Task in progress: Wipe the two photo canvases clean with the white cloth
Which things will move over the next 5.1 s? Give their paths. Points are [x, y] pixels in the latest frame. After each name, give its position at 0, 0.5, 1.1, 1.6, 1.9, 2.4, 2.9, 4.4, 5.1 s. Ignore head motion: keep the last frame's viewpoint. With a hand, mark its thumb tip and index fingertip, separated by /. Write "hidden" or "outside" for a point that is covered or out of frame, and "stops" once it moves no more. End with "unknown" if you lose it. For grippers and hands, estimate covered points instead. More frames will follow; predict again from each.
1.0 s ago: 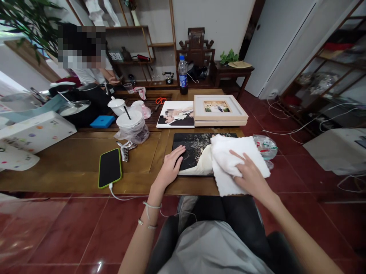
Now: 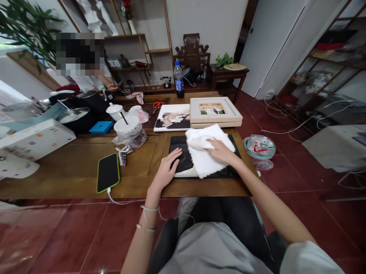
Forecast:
white cloth: [209, 150] [233, 154] [222, 163] [224, 149] [223, 172] [217, 154] [213, 160] [196, 169] [227, 157]
right hand: [206, 148]/[200, 144] [235, 158]/[227, 152] [229, 168]/[218, 163] [225, 153]/[217, 149] [237, 189]/[225, 188] [220, 155]/[212, 153] [218, 167]/[209, 163] [203, 180]/[190, 180] [232, 171]/[228, 180]

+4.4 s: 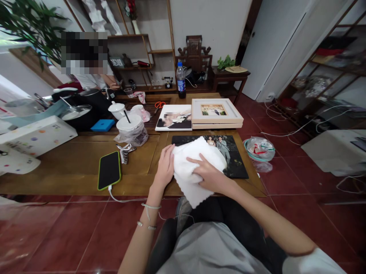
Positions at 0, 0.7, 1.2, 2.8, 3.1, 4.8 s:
white cloth: [197, 169] [228, 157] [223, 165] [244, 177] stops
dark wedding photo canvas with white back: [209, 156] [209, 155] [201, 164] [168, 166] [220, 170] [191, 151]
left hand: [173, 154]/[176, 145] [178, 154]/[169, 144] [174, 158]/[171, 154] [174, 199]/[146, 194] [194, 188]/[183, 165] [155, 159]/[161, 160]
right hand: [204, 180]/[190, 179] [232, 172]/[228, 180] [233, 186]/[217, 185] unknown

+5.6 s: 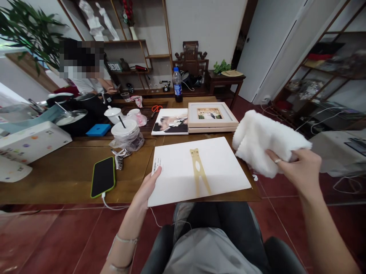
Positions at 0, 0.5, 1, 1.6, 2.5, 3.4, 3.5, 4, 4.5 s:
white cloth: [266, 143] [229, 160] [226, 163] [225, 164] [224, 149] [221, 153] [219, 149] [230, 184] [218, 150]
left hand: [162, 169]/[167, 169] [166, 166]/[169, 168] [175, 170]/[164, 161] [175, 171]/[170, 160] [172, 165]/[175, 155] stops
right hand: [270, 153]/[292, 165] [238, 175]/[230, 181] [230, 182]/[224, 187] [229, 180]/[223, 185] [222, 160]/[215, 159] [219, 166]/[214, 166] [216, 158]/[210, 156] [238, 209]/[232, 214] [212, 156]/[205, 152]

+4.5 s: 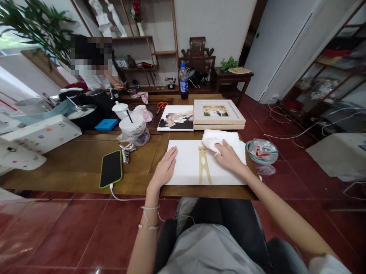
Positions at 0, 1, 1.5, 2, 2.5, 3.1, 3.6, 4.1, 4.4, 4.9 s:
white cloth: [224, 147] [209, 146] [207, 169] [202, 149] [204, 161] [197, 176] [201, 146] [225, 144] [243, 154] [232, 160]
left hand: [176, 159]/[180, 149] [174, 160]/[180, 150] [174, 160]/[180, 150] [175, 160]/[180, 150] [174, 160]/[180, 150] [172, 156]/[177, 148] [177, 160]/[181, 156] stops
right hand: [217, 153]/[211, 149] [203, 157]/[194, 153] [211, 191]/[202, 190] [193, 163]/[186, 159] [201, 177]/[193, 171] [186, 203]/[184, 201] [197, 156]/[188, 151] [221, 151]/[214, 148] [243, 166]/[235, 162] [238, 180]/[227, 178]

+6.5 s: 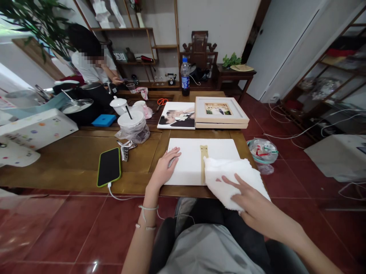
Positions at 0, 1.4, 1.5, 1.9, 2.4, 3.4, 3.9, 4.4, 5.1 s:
white cloth: [234, 181] [213, 146] [211, 144] [214, 180] [209, 145] [197, 143] [231, 145] [238, 169] [240, 176]
right hand: [247, 208]/[232, 208] [213, 157]/[201, 153] [208, 153]/[197, 148] [209, 208]/[204, 209] [203, 158]/[194, 152] [189, 152]/[183, 148] [228, 151]/[221, 147] [240, 186]/[225, 183] [248, 198]/[235, 202]

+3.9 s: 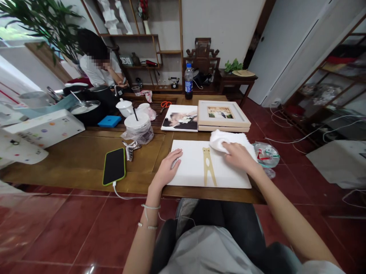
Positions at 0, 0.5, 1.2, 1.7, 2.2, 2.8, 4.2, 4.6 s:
white cloth: [232, 148] [240, 171] [242, 178] [232, 151] [237, 174] [224, 149] [217, 155] [218, 178]
right hand: [229, 153]/[223, 149] [242, 188]/[227, 185] [249, 200]/[237, 204] [230, 166]/[222, 165] [243, 194]/[227, 191] [221, 156]/[213, 153] [215, 173]/[208, 175] [227, 202]/[214, 205]

